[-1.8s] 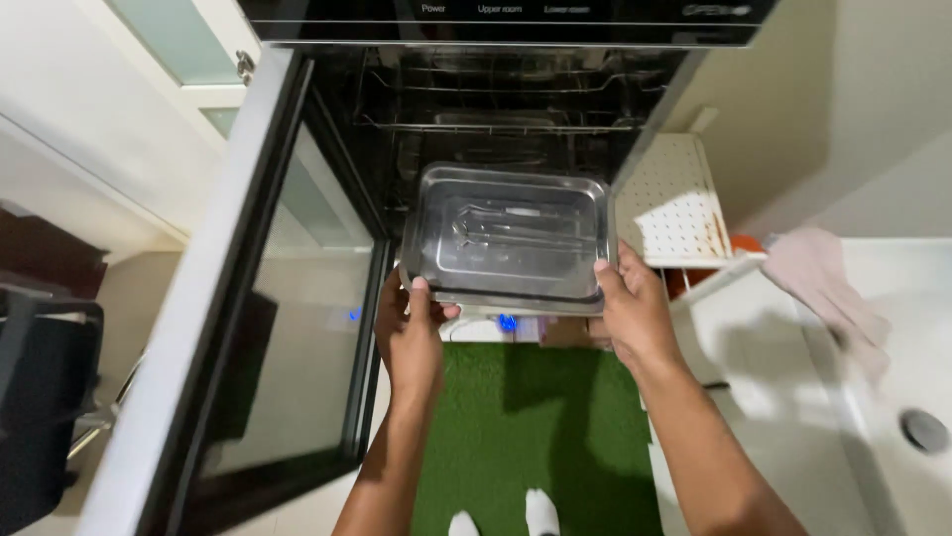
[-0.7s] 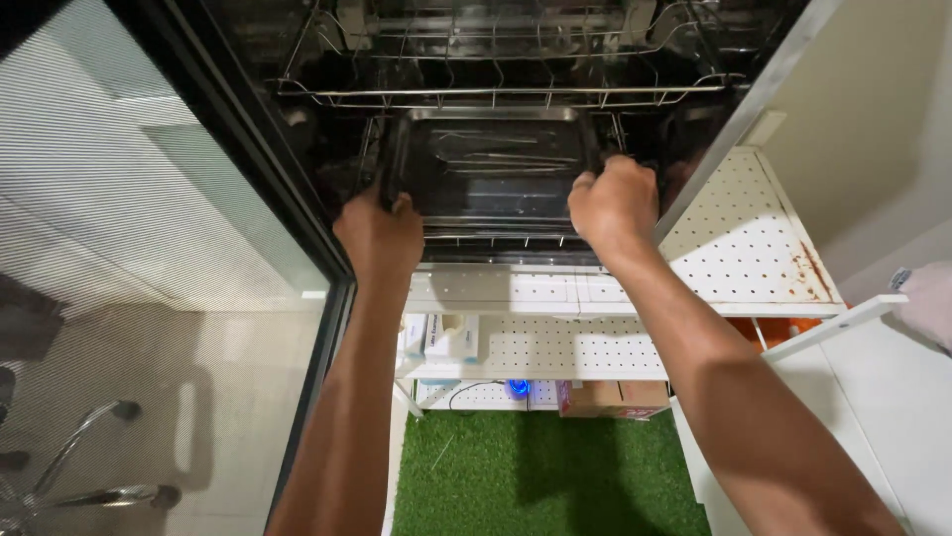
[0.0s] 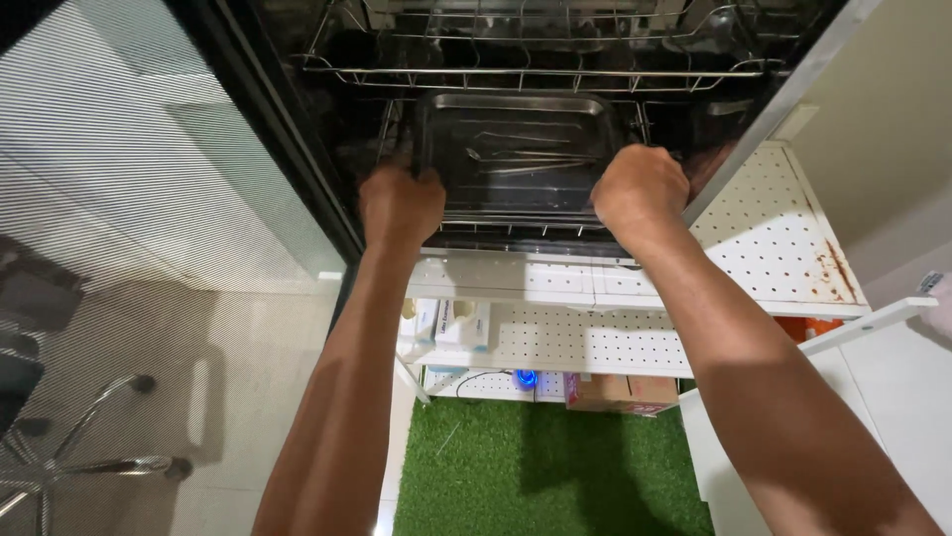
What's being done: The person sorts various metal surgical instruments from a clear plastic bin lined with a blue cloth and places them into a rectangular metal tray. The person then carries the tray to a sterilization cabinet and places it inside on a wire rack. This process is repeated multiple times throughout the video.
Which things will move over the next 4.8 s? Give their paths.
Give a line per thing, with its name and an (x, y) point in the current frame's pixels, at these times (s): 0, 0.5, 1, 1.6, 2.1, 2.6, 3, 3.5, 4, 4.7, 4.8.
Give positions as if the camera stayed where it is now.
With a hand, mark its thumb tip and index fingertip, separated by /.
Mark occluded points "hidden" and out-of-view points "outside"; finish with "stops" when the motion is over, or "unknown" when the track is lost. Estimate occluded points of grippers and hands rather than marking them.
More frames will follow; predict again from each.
metal tray with instruments: (515, 158) (501, 180) (508, 189) (490, 198) (482, 261) (482, 261) (482, 261) hidden hidden hidden hidden
left hand: (427, 172)/(419, 160) (422, 177)/(397, 163) (413, 185)/(403, 172) (407, 193)/(393, 183) (463, 428)/(452, 392) outside outside unknown
right hand: (606, 192)/(623, 190) (601, 209)/(606, 209) (591, 222)/(612, 218) (575, 227)/(592, 227) (540, 386)/(538, 347) outside outside unknown

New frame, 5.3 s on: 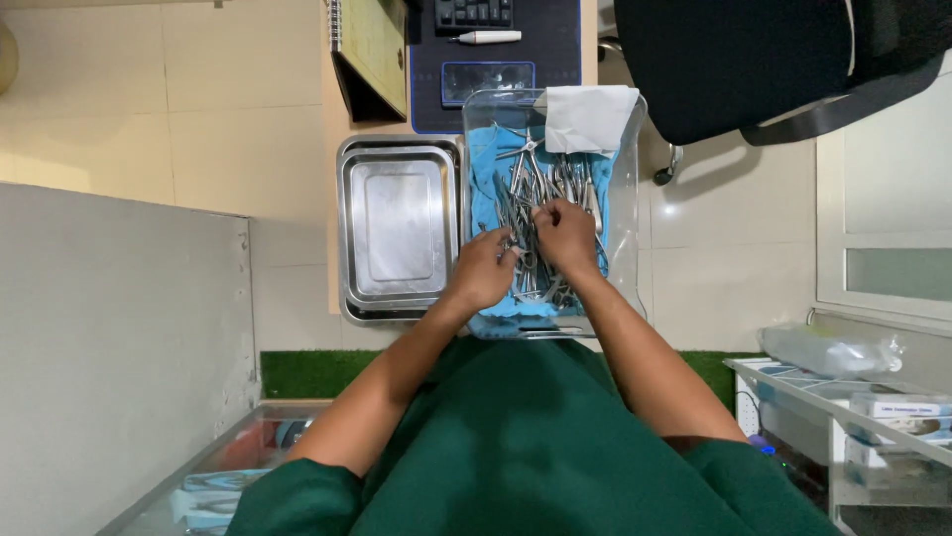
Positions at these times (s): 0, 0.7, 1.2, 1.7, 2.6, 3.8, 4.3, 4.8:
dental mouth mirror: hidden hidden hidden hidden hidden (568, 235) (564, 224) (596, 207)
left hand: (516, 249)/(508, 230) (509, 262)/(512, 238) (495, 258)/(503, 240) (524, 265)/(545, 244) (529, 257)/(534, 249) (562, 260)/(562, 248) (524, 245)/(516, 222) (562, 233)/(565, 199)
right hand: (537, 210)/(543, 215) (547, 255)/(550, 246) (553, 249)/(556, 226) (591, 238)/(591, 223) (569, 246)/(575, 234) (569, 222)/(572, 209) (562, 224)/(576, 224) (632, 209)/(638, 211)

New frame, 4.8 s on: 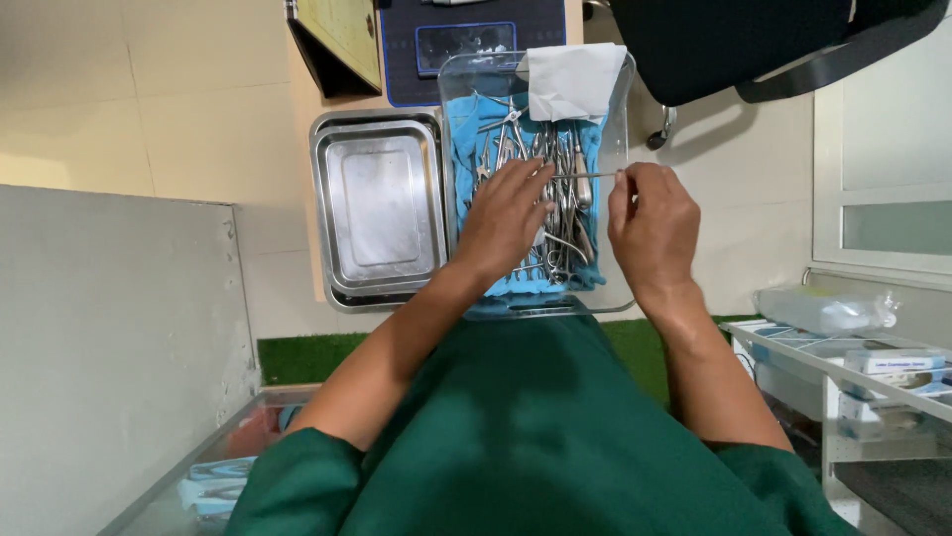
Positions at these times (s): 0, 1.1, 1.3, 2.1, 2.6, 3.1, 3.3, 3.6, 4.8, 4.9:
dental mouth mirror: (580, 176) (369, 199) (367, 198) (367, 212) stops
left hand: (547, 206)/(549, 168) (376, 219)/(371, 209) (374, 220)/(368, 212) (472, 232)/(471, 225) (500, 245)/(501, 237) (500, 238)/(499, 230) (499, 238)/(499, 230) (498, 239)/(497, 230) (491, 230)/(492, 222) (491, 229)/(492, 221)
right hand: (620, 176)/(627, 178) (568, 180)/(564, 184) (573, 184)/(569, 188) (547, 213)/(551, 214) (557, 220)/(564, 223) (587, 207)/(588, 206) (564, 247)/(570, 236) (566, 207)/(573, 201) (552, 212)/(555, 203) (561, 207)/(563, 199)

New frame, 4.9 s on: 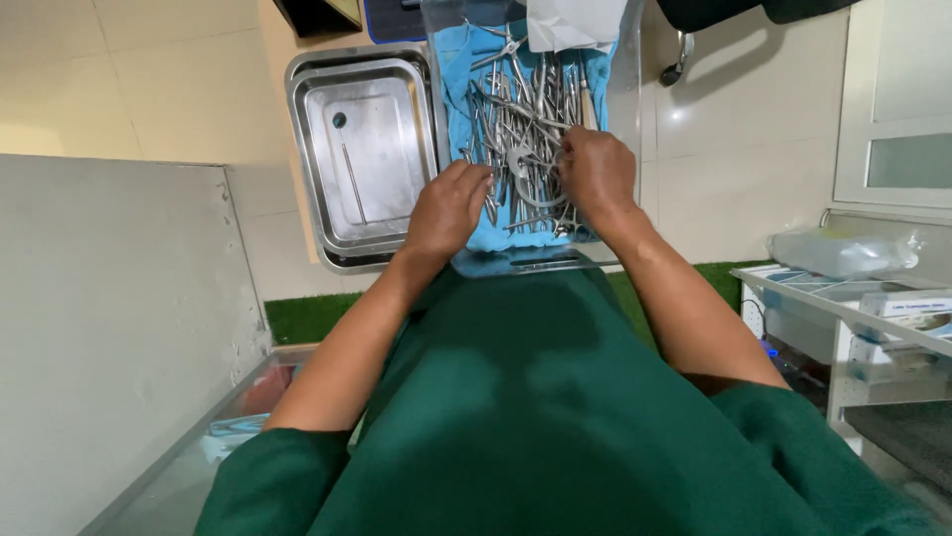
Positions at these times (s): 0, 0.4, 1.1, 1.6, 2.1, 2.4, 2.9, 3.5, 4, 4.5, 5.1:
left hand: (489, 183)/(490, 173) (508, 197)/(498, 198) (509, 162)/(509, 147) (499, 179)/(504, 171) (519, 187)/(536, 167) (501, 187)/(508, 171) (507, 202)/(516, 194) (509, 198)/(507, 191) (483, 176)/(497, 158) (482, 174)/(497, 152) (549, 145)/(545, 138)
right hand: (566, 156)/(568, 147) (578, 144)/(585, 138) (555, 185)/(555, 163) (556, 189)/(545, 168) (579, 181)/(560, 147) (581, 170)/(566, 141) (540, 164)/(551, 163) (524, 163)/(542, 154) (520, 164)/(537, 168) (534, 168)/(544, 177) (568, 178)/(569, 194)

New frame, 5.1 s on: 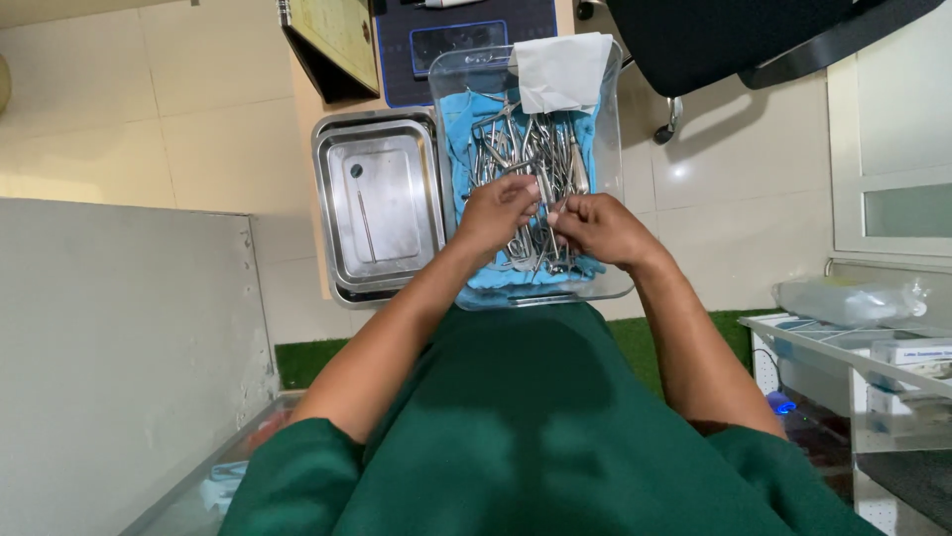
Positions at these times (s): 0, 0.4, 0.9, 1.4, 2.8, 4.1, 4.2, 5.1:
thin dental probe: (547, 216) (556, 205) (542, 192) (533, 189) (396, 209) (389, 216) stops
left hand: (535, 190)/(533, 184) (545, 204)/(552, 197) (534, 221)/(540, 209) (526, 210)/(532, 199) (413, 213)/(402, 207) (505, 243)/(509, 231) stops
right hand: (551, 217)/(553, 232) (555, 205)/(547, 213) (544, 176)/(542, 190) (534, 161)/(530, 175) (531, 176)/(518, 171) (528, 211)/(531, 195) (526, 225)/(523, 210) (529, 206)/(556, 166)

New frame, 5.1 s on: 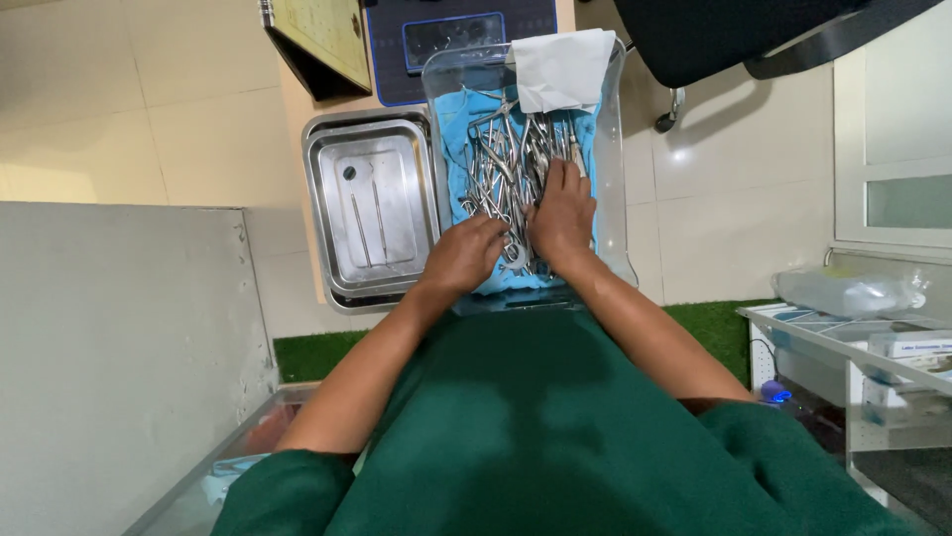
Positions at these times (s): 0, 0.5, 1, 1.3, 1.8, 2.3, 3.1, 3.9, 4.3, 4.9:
metal dental tweezers: hidden hidden hidden hidden hidden hidden (571, 208) (560, 225) stops
left hand: (504, 242)/(505, 232) (504, 240)/(506, 230) (495, 223)/(508, 201) (508, 216)/(535, 179) (531, 202)/(549, 187) (510, 204)/(523, 195) (515, 200)/(531, 175) (513, 222)/(516, 203) (517, 233)/(509, 203) (506, 232)/(510, 203)
right hand: (527, 206)/(554, 165) (522, 208)/(551, 145) (524, 224)/(520, 177) (552, 238)/(547, 204) (567, 233)/(583, 207) (553, 235)/(571, 229) (560, 210)/(558, 214) (557, 210)/(544, 208) (564, 211)/(549, 210) (564, 211)/(551, 209)

